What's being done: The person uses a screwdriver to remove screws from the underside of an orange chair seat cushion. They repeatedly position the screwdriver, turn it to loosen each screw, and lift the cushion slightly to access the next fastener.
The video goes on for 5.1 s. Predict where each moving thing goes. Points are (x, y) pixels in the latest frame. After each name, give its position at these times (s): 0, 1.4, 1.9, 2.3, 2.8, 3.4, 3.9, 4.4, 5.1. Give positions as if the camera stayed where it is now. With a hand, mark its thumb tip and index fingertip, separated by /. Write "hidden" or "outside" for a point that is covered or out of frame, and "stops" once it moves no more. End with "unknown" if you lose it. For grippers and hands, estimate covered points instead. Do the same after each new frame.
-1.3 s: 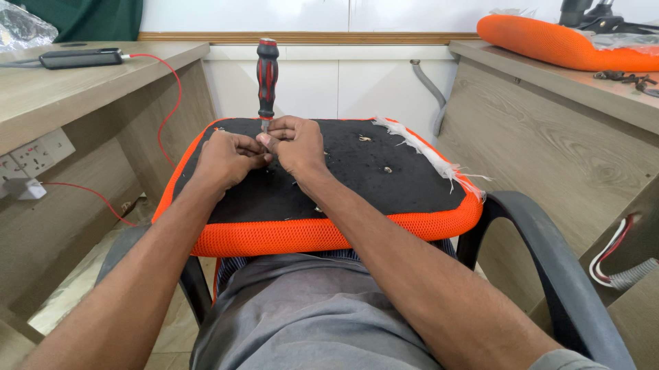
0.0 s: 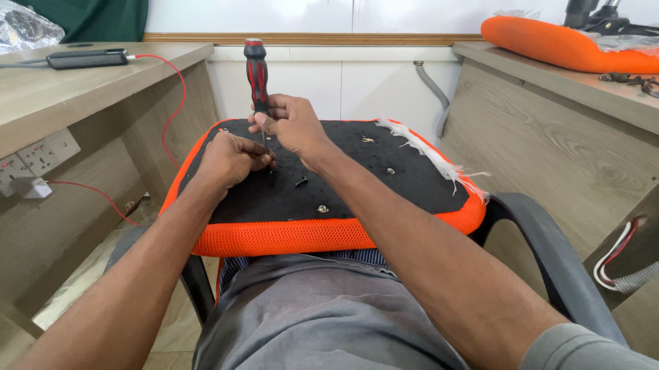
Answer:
red and black screwdriver: (261, 101) (268, 99) (274, 104) (345, 86) (365, 158) (350, 175) (363, 156) (414, 148) (464, 131)
left hand: (269, 160)/(271, 157) (269, 161)/(271, 160) (269, 164)/(271, 160) (273, 154)/(268, 145) (304, 188)/(303, 180) (209, 150)/(224, 138) (247, 160)/(249, 158) (273, 184)/(263, 180) (274, 181)/(264, 188)
right hand: (257, 116)/(253, 112) (263, 104)/(256, 96) (263, 115)/(267, 109) (338, 82)/(335, 82) (342, 162)/(347, 154) (334, 178)/(336, 165) (340, 158)/(347, 152) (403, 132)/(403, 143) (460, 111)/(461, 115)

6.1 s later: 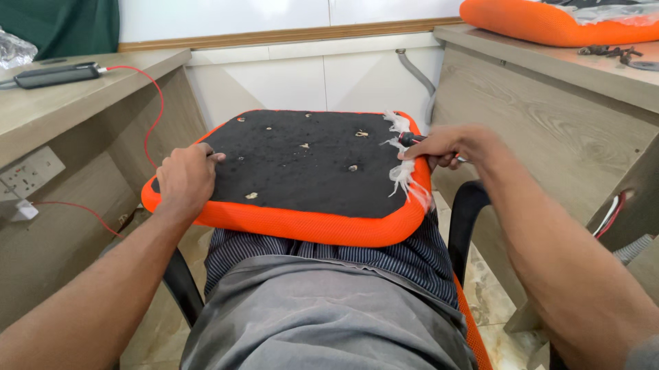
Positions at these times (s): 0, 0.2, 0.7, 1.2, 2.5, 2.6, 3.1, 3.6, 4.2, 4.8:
red and black screwdriver: (430, 146) (429, 152) (432, 144) (442, 134) (441, 131) (443, 134) (456, 144) (456, 153) (459, 151) (416, 154)
orange seat cushion with black underside: (301, 170) (292, 173) (299, 173) (298, 176) (298, 184) (302, 184) (314, 189) (320, 191) (327, 191) (316, 189)
left hand: (221, 155)/(211, 157) (216, 157)/(206, 159) (225, 172)/(224, 176) (201, 168)/(199, 164) (207, 167)/(199, 176) (209, 165)/(200, 175) (217, 154)/(212, 162) (222, 145)/(221, 154) (256, 120)/(254, 121) (368, 198)/(371, 188)
right hand: (400, 159)/(429, 159) (402, 163)/(418, 174) (397, 139)/(416, 144) (413, 126)/(426, 136) (420, 144)/(440, 150) (421, 140)/(442, 149) (426, 151)/(442, 160) (431, 158)/(461, 155) (431, 155)/(461, 165) (392, 154)/(400, 154)

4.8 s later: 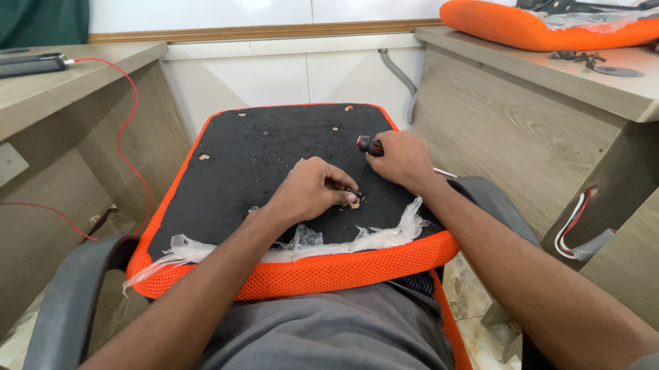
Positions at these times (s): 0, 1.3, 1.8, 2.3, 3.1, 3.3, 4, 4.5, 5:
red and black screwdriver: (396, 155) (368, 116) (377, 108) (374, 115) (368, 117) (367, 117) (366, 114) (361, 117) (362, 117)
right hand: (373, 155)/(380, 154) (338, 64)/(337, 75) (371, 40)/(372, 42) (363, 53)/(366, 54) (350, 58)/(357, 55) (352, 57)/(358, 45) (357, 63)/(359, 42) (353, 74)/(352, 39) (350, 76)/(355, 40)

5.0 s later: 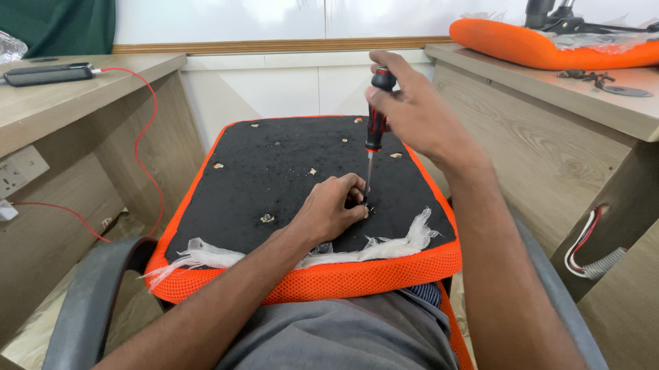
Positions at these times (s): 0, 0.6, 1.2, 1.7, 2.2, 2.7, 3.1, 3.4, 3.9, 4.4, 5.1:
red and black screwdriver: (375, 132) (375, 134) (381, 134) (385, 132) (394, 137) (383, 134) stops
right hand: (365, 92)/(371, 58) (369, 94)/(368, 65) (376, 108)/(372, 66) (371, 109)/(392, 76) (391, 110)/(398, 83) (370, 104)/(384, 75) (375, 114)/(386, 76) (380, 122)/(386, 76) (381, 120)/(390, 79) (381, 107)/(381, 72) (380, 108)/(380, 69)

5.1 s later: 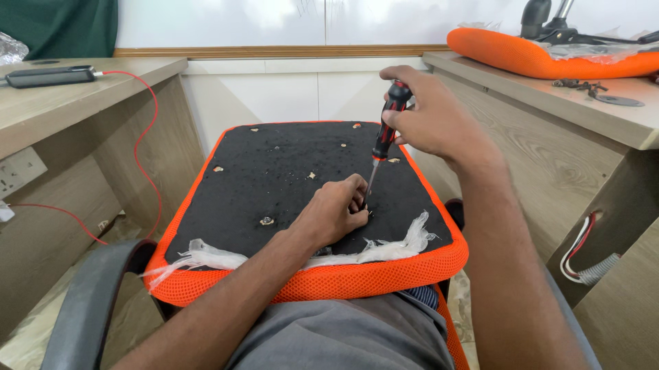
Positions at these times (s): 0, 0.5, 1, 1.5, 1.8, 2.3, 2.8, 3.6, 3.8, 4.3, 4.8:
right hand: (380, 114)/(381, 75) (385, 114)/(390, 85) (386, 116)/(402, 90) (373, 112)/(383, 85) (380, 117)/(387, 90) (377, 114)/(394, 92) (374, 117)/(380, 86) (382, 122)/(387, 96) stops

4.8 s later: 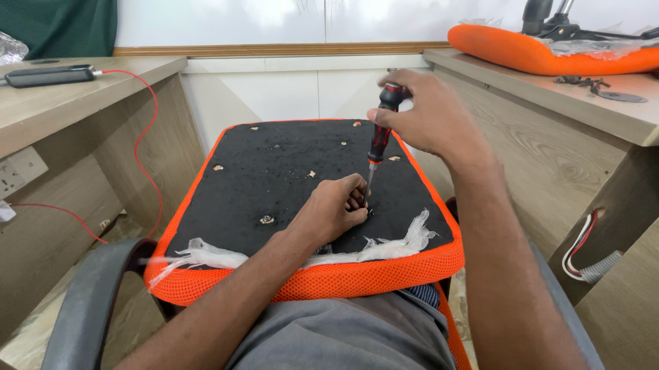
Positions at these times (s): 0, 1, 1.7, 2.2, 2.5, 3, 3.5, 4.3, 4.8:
red and black screwdriver: (379, 142) (384, 145) (371, 143) (360, 142) (375, 141) (368, 143) (371, 144) (372, 145) (365, 144)
left hand: (365, 213)/(363, 199) (371, 208)/(362, 199) (367, 202)/(367, 201) (364, 193)/(365, 192) (373, 193)/(366, 184) (373, 187)/(376, 187) (368, 197)/(370, 192) stops
right hand: (371, 115)/(383, 89) (372, 118)/(384, 105) (361, 127)/(359, 103) (359, 144)/(347, 118) (361, 144)/(372, 132) (363, 145)/(358, 129) (365, 152)/(351, 132) (365, 162)/(360, 141) (365, 154)/(356, 138)

